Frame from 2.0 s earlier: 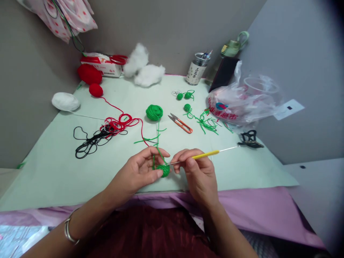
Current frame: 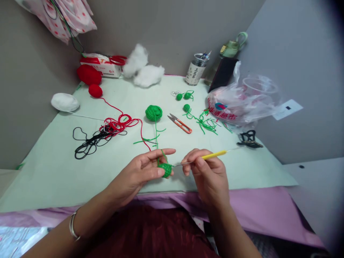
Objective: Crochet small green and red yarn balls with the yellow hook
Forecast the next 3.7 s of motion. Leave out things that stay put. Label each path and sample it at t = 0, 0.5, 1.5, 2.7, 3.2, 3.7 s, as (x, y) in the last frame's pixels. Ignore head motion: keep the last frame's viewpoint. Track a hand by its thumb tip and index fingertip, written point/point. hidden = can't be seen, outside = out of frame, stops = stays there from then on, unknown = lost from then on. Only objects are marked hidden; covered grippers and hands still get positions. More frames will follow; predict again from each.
yellow crochet hook: (211, 156) (206, 153) (216, 159) (175, 111) (168, 112) (163, 113)
small green crochet piece: (166, 170) (168, 169) (166, 164) (156, 134) (151, 131) (149, 133)
left hand: (169, 171)/(174, 152) (167, 164)/(176, 162) (165, 159)/(169, 158) (164, 138)/(165, 110) (160, 135)/(161, 119) (149, 126)/(158, 119)
right hand: (195, 157)/(189, 161) (189, 154)/(184, 158) (192, 156)/(186, 157) (154, 115)/(152, 122) (158, 109)/(156, 120) (151, 114)/(154, 125)

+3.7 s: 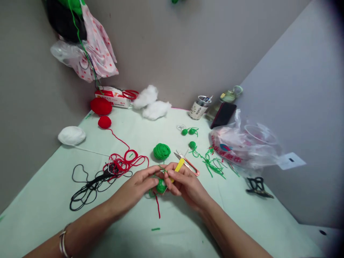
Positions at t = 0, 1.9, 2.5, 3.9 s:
yellow crochet hook: (178, 167) (181, 168) (209, 201) (224, 251)
small green crochet piece: (161, 186) hidden (170, 207) (185, 227)
left hand: (162, 178)/(170, 166) (167, 177)/(171, 180) (177, 195)/(174, 164) (196, 237)/(187, 195)
right hand: (167, 169)/(167, 178) (170, 167)/(158, 179) (195, 202)/(176, 201) (192, 226)/(184, 222)

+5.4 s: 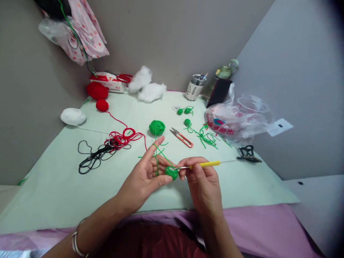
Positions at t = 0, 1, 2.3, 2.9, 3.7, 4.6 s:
yellow crochet hook: (206, 164) (209, 216) (213, 176) (212, 178) (212, 177) (186, 215)
small green crochet piece: (171, 173) (172, 172) (174, 176) (175, 185) (175, 176) (174, 173)
left hand: (176, 175)/(161, 138) (177, 173)/(165, 143) (177, 170)/(176, 150) (181, 180)/(175, 149) (182, 180)/(178, 154) (174, 170)/(172, 153)
right hand: (194, 162)/(187, 164) (185, 181)/(175, 181) (191, 171)/(182, 170) (186, 176)/(180, 175) (191, 170)/(184, 170) (177, 182)/(167, 179)

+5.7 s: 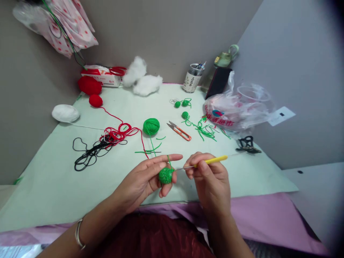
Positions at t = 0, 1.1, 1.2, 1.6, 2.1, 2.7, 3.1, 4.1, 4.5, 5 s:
yellow crochet hook: (212, 161) (212, 171) (212, 177) (206, 203) (201, 215) (207, 212) (212, 206) (214, 166) (214, 172) (211, 167)
small green crochet piece: (166, 176) (167, 171) (166, 170) (164, 169) (166, 169) (169, 170) (169, 176) (168, 177) (175, 176) (173, 174)
left hand: (169, 160)/(182, 156) (176, 177)/(174, 156) (175, 175)/(173, 154) (170, 170)/(170, 159) (169, 171)/(169, 154) (172, 174)/(166, 151) (172, 171)/(176, 154) (170, 164)/(180, 157) (181, 183)/(179, 153) (180, 181)/(178, 155)
right hand: (199, 160)/(192, 164) (189, 169)/(181, 172) (185, 173)/(176, 175) (180, 180)/(169, 178) (177, 181)/(166, 179) (181, 184)/(172, 179) (183, 181)/(175, 179) (198, 165)/(189, 167) (194, 170)/(185, 169) (195, 166)/(185, 168)

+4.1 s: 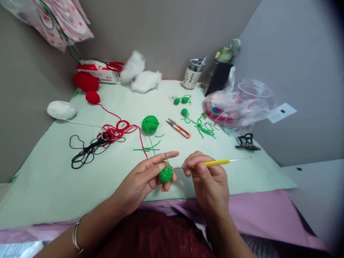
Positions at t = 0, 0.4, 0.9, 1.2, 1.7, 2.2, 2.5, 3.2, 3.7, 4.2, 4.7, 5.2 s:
yellow crochet hook: (214, 163) (213, 170) (210, 164) (214, 162) (212, 177) (194, 219) (219, 181) (215, 173) (207, 163) (213, 169) (212, 174) (185, 209)
small green crochet piece: (166, 174) (174, 174) (171, 172) (169, 172) (166, 172) (172, 173) (165, 171) (172, 174) (165, 171) (164, 171) (164, 171) (170, 169)
left hand: (169, 161)/(178, 154) (180, 181)/(178, 151) (179, 178)/(177, 152) (178, 178)/(176, 150) (173, 175)/(175, 153) (175, 171)/(177, 153) (171, 173)/(174, 152) (174, 172)/(178, 154) (175, 179)/(172, 151) (175, 177)/(173, 154) (175, 177)/(174, 155) (172, 167)/(173, 150)
right hand: (197, 162)/(188, 165) (193, 167)/(184, 167) (194, 163)/(184, 165) (197, 163)/(185, 166) (185, 174)/(176, 177) (178, 181)/(167, 180) (192, 173)/(185, 172) (191, 167)/(183, 164) (191, 163)/(184, 167) (191, 169)/(181, 173) (188, 170)/(178, 174) (173, 179)/(162, 177)

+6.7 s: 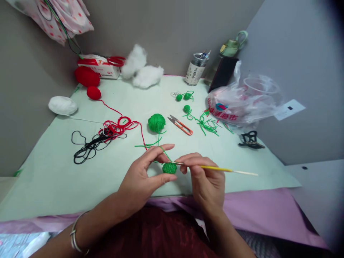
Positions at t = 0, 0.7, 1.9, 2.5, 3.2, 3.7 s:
yellow crochet hook: (214, 168) (221, 171) (197, 212) (218, 215) (228, 209) (224, 169)
small green crochet piece: (169, 168) (171, 168) (166, 168) (170, 167) (176, 173) (167, 175)
left hand: (177, 175)/(175, 150) (178, 175)/(178, 150) (172, 170)/(175, 152) (175, 169)/(172, 145) (179, 172)/(181, 148) (171, 160)/(184, 156)
right hand: (190, 165)/(183, 165) (197, 168)/(187, 169) (177, 181)/(165, 176) (185, 187)/(178, 176) (192, 184)/(186, 179) (205, 167)/(198, 168)

